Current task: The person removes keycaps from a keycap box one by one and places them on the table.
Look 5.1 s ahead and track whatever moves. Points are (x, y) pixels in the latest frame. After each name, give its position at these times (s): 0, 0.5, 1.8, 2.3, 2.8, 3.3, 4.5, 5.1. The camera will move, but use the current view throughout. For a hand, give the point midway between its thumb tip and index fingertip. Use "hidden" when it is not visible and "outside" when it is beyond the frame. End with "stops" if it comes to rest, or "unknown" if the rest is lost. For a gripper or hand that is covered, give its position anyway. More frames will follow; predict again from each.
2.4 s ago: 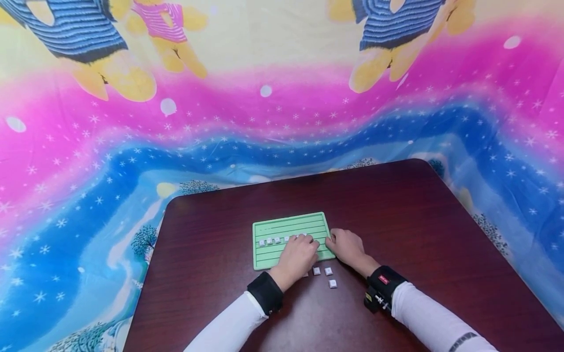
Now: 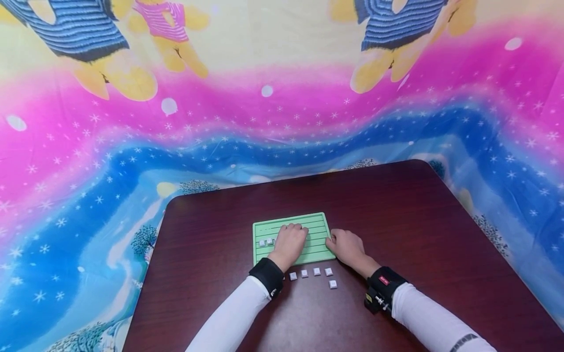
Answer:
left hand: (306, 236) (306, 235) (310, 242) (313, 247) (316, 254) (319, 265) (327, 288) (327, 288)

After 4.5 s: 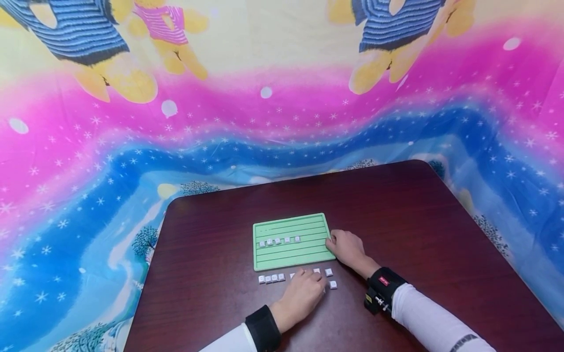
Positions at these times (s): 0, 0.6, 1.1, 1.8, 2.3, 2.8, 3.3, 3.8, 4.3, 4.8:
left hand: (327, 288) (327, 288) (324, 280) (313, 259) (307, 247) (301, 241) stops

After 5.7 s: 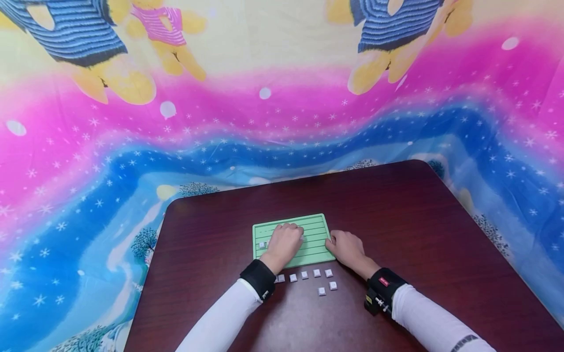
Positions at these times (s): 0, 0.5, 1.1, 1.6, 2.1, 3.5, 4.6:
small white keycap: (302, 238) (303, 240) hidden hidden hidden (309, 290) (308, 291)
left hand: (304, 237) (306, 240) (305, 248) (305, 254) (307, 262) (313, 291) (312, 290)

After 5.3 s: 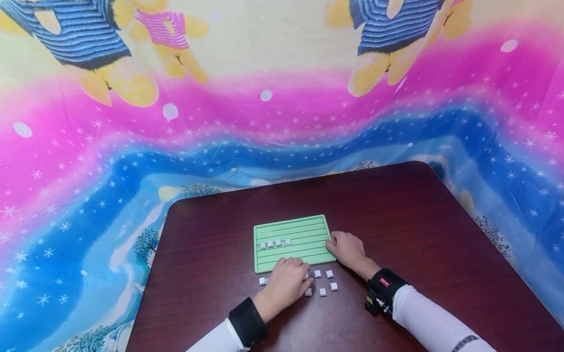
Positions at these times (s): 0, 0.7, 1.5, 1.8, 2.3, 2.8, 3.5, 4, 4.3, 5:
left hand: (313, 277) (302, 260) (294, 247) (290, 245) stops

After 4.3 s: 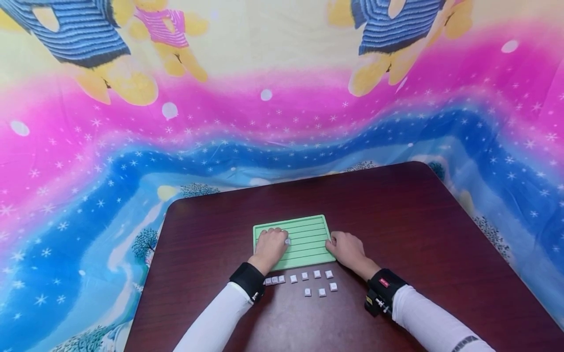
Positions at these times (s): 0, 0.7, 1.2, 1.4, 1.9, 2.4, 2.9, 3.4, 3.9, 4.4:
small white keycap: (287, 242) (288, 241) (289, 241) (291, 243) (293, 250) (296, 258) (299, 268) (301, 277) (300, 284) (297, 292)
left hand: (287, 242) (287, 241) (291, 242) (293, 243) (295, 250) (298, 259) (302, 270) (303, 278) (302, 285) (299, 293)

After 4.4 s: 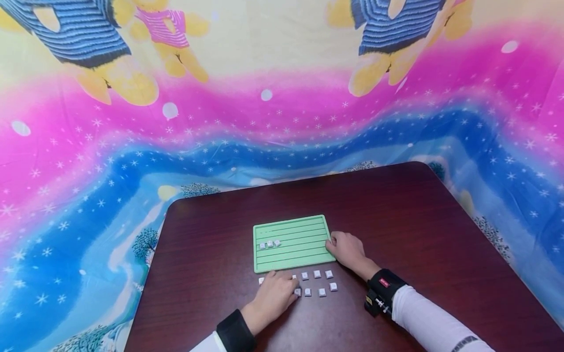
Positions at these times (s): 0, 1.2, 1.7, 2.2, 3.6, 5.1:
left hand: (299, 293) (299, 290) (301, 277) (294, 264) (281, 245) (281, 242)

